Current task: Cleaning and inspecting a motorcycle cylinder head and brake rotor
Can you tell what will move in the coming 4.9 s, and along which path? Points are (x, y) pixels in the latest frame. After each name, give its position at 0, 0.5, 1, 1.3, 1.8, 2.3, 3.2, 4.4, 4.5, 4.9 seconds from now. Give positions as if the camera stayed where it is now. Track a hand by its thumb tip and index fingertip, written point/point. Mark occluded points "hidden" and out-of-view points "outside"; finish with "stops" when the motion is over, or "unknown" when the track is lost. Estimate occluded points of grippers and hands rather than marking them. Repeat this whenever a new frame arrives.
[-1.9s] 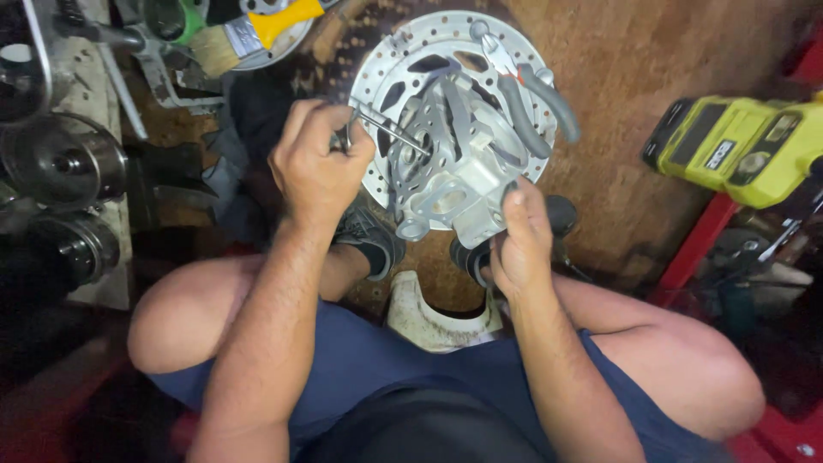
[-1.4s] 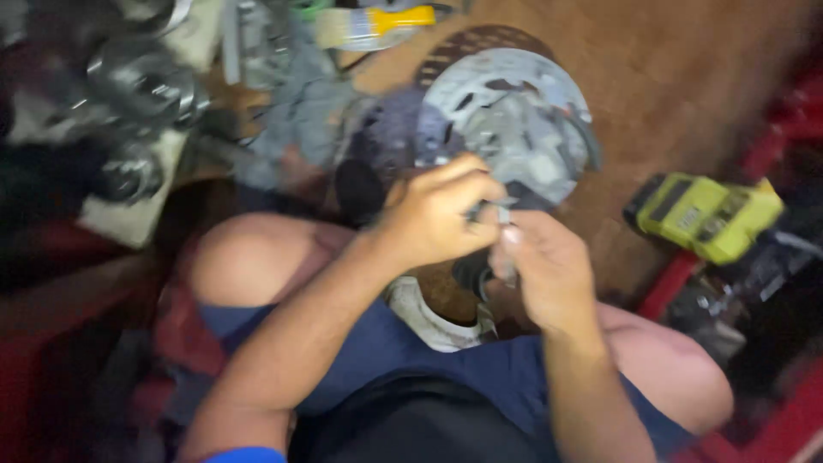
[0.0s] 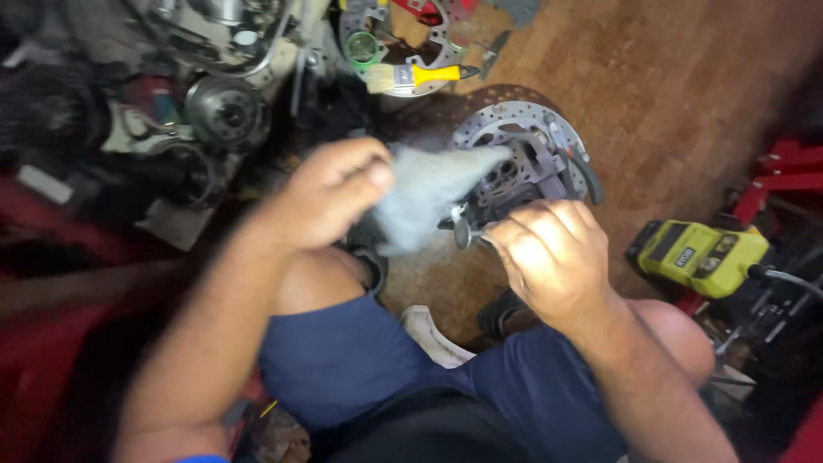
engine valve: (471, 231) (504, 265) (508, 260) (501, 263) (500, 257) (498, 261) (512, 245) (518, 230) (518, 224) (520, 223)
grey microfibre cloth: (424, 193) (474, 257) (479, 254) (479, 256) (476, 253) (479, 250) (479, 232) (503, 216) stops
short rubber hose: hidden (430, 234) (441, 232) (440, 233) (438, 231) (438, 229) (453, 280) (456, 241) stops
left hand: (387, 171)/(392, 182) (469, 247)/(470, 231) (472, 245)/(473, 233) (470, 246)/(472, 235) (467, 242)/(470, 227) (468, 243)/(471, 229) (450, 236)/(454, 225) (487, 225)/(484, 225) (491, 222)/(487, 224) (496, 225)/(490, 221)
right hand: (493, 229)/(491, 234) (530, 276)/(517, 268) (535, 259)/(526, 258) (530, 264)/(518, 260) (527, 257)/(526, 266) (506, 264)/(534, 280) (518, 251)/(536, 262) (521, 238)/(533, 249) (529, 236)/(531, 240) (533, 235)/(538, 246)

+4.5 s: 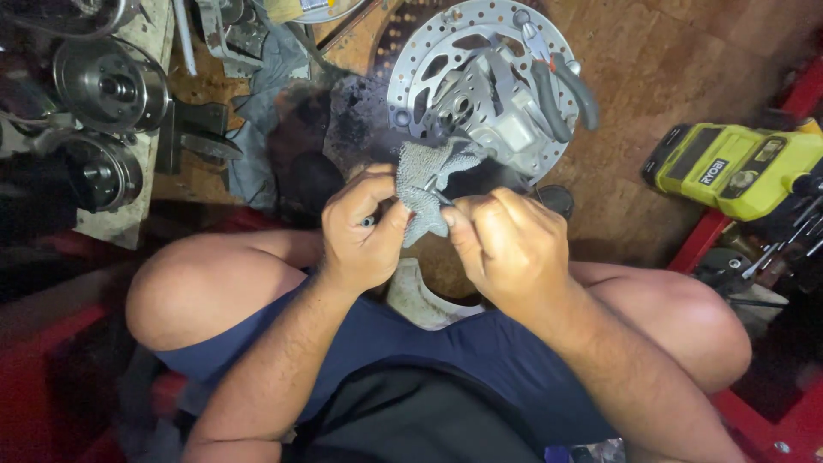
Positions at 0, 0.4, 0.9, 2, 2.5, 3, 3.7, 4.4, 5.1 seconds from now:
aluminium cylinder head: (489, 107) (489, 107) (489, 107) (489, 107) (489, 107) (488, 106) (468, 90) (468, 89) (490, 114)
engine valve: (440, 195) (441, 194) (440, 196) (447, 193) (545, 141) (553, 102) (517, 63) (517, 65) (556, 101)
grey microfibre cloth: (427, 183) (423, 183) (423, 179) (429, 177) (345, 119) (436, 94) (414, 88) (430, 90) (421, 91)
left hand: (412, 193)/(408, 194) (418, 196)/(412, 190) (419, 195)/(406, 197) (415, 193)/(407, 192) (303, 135)/(308, 121) (442, 150)/(454, 135) (386, 111)/(397, 110) (436, 130)/(454, 120) (443, 107)/(459, 124)
right hand: (452, 212)/(462, 213) (455, 211)/(471, 219) (449, 212)/(461, 219) (455, 207)/(455, 224) (535, 149)/(561, 185) (550, 122)/(576, 94) (516, 92)/(482, 59) (515, 98)/(482, 65) (548, 129)/(568, 96)

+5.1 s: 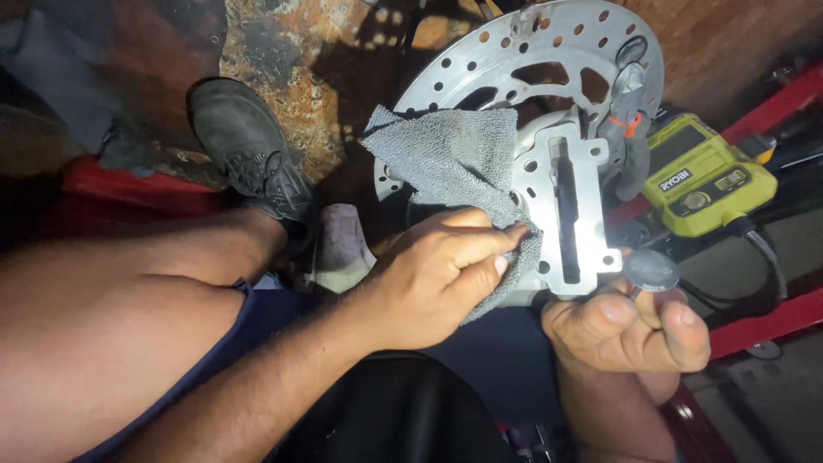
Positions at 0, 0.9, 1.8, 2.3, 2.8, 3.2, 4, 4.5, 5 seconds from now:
aluminium cylinder head: (540, 212) (532, 218) (532, 221) (535, 234) (532, 222) (538, 218) (524, 219) (540, 222) (532, 216)
engine valve: (647, 275) (648, 269) (632, 256) (636, 264) (647, 263) (633, 259) (634, 262) (642, 269) (649, 281)
grey microfibre cloth: (457, 174) (452, 159) (467, 133) (495, 174) (483, 161) (485, 181) (467, 177) (490, 178) (468, 164)
left hand: (503, 259)/(513, 265) (453, 235)/(435, 251) (510, 220)/(487, 205) (455, 264)/(482, 263) (421, 216)/(445, 190) (463, 259)/(486, 242) (408, 216)/(430, 188) (470, 262)/(471, 264) (408, 232)/(436, 200)
right hand: (625, 311)/(670, 290) (626, 303)/(679, 290) (615, 295)/(667, 296) (619, 299)/(672, 298) (630, 298)/(684, 298) (618, 296)/(670, 295) (618, 297)/(674, 302) (626, 302)/(678, 306) (593, 273)/(615, 311)

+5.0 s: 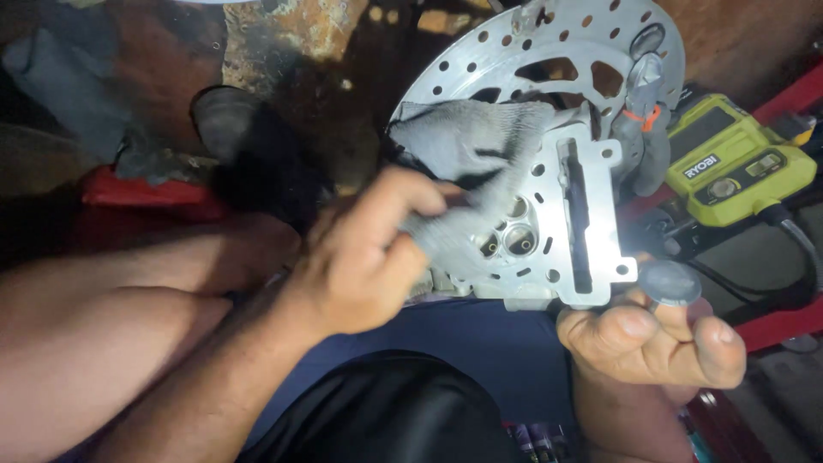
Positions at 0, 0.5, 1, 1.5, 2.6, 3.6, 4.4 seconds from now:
aluminium cylinder head: (540, 219) (540, 220) (564, 218) (559, 230) (553, 270) (591, 241) (542, 213)
engine valve: (667, 287) (665, 290) (654, 288) (646, 277) (702, 235) (704, 185) (671, 175)
grey microfibre cloth: (469, 167) (474, 182) (482, 181) (487, 196) (439, 280) (490, 294) (436, 243)
left hand: (410, 240)/(437, 206) (437, 268)/(466, 245) (456, 296)/(491, 277) (474, 298)/(508, 283) (494, 349)/(474, 270) (513, 328)/(475, 307) (448, 278)/(442, 251)
right hand: (608, 277)/(629, 322) (622, 281)/(626, 315) (609, 277)/(644, 310) (625, 289)/(652, 323) (699, 270)/(731, 234) (702, 215)/(716, 188) (673, 211)/(693, 175)

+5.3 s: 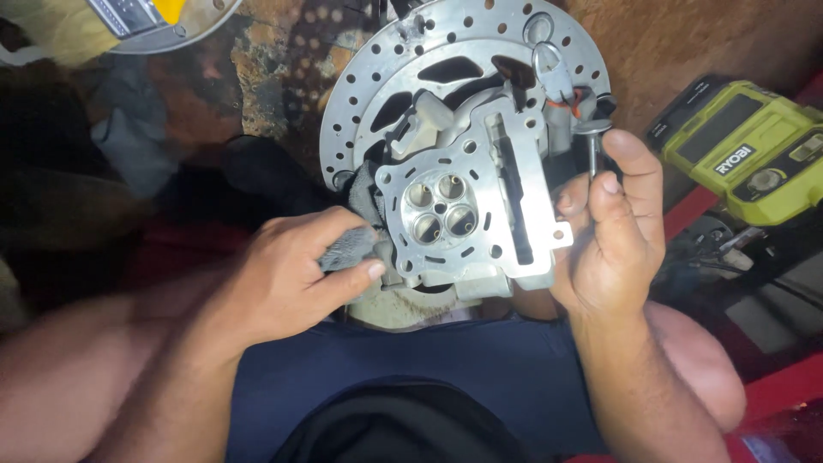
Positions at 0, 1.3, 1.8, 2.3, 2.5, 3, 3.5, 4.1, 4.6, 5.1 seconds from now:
engine valve: (593, 145) (588, 143) (600, 145) (593, 138) (595, 138) (591, 136) (594, 139) (632, 138) (616, 116) (622, 116)
grey microfibre cloth: (358, 231) (404, 175) (368, 201) (405, 194) (416, 216) (416, 186) (415, 159) (331, 169) (325, 136) (334, 131)
left hand: (376, 266)/(361, 247) (412, 261)/(439, 205) (345, 217)/(356, 177) (419, 272)/(449, 222) (398, 254)/(420, 218) (416, 260)/(438, 223) (408, 265)/(446, 207) (297, 203)/(300, 159) (296, 178)/(302, 142) (310, 173)/(316, 138)
right hand: (606, 181)/(612, 143) (600, 181)/(612, 140) (609, 183)/(626, 145) (600, 175)/(618, 139) (601, 176)/(620, 139) (600, 171)/(617, 136) (601, 175)/(616, 137) (626, 179)/(637, 132) (611, 150)/(605, 137) (620, 147)/(613, 139)

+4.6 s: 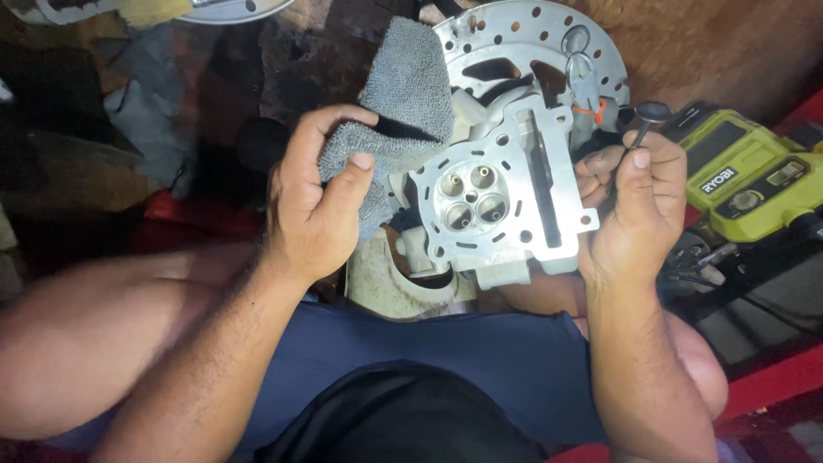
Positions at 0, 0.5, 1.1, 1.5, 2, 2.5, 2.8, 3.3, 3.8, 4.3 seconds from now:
engine valve: (646, 125) (651, 125) (677, 159) (584, 224) (565, 361) (558, 383) (568, 413) (581, 449) (533, 409) (540, 386)
grey microfibre cloth: (392, 118) (401, 114) (406, 140) (410, 199) (441, 307) (455, 366) (461, 397) outside (482, 405) (505, 431)
left hand: (363, 155)/(367, 123) (378, 151)/(380, 120) (382, 173)/(384, 138) (390, 195)/(394, 172) (424, 306)/(429, 285) (433, 376)/(444, 347) (439, 429)/(446, 361) outside/(480, 437) (522, 397)/(516, 400) (514, 422)/(523, 451)
right hand: (639, 154)/(632, 144) (647, 153)/(641, 145) (656, 193)/(657, 183) (600, 245)/(596, 238) (560, 361)/(564, 353) (552, 382)/(561, 379) (564, 413)/(573, 408) (573, 448)/(584, 445) (527, 430)/(531, 398) (543, 406)/(550, 383)

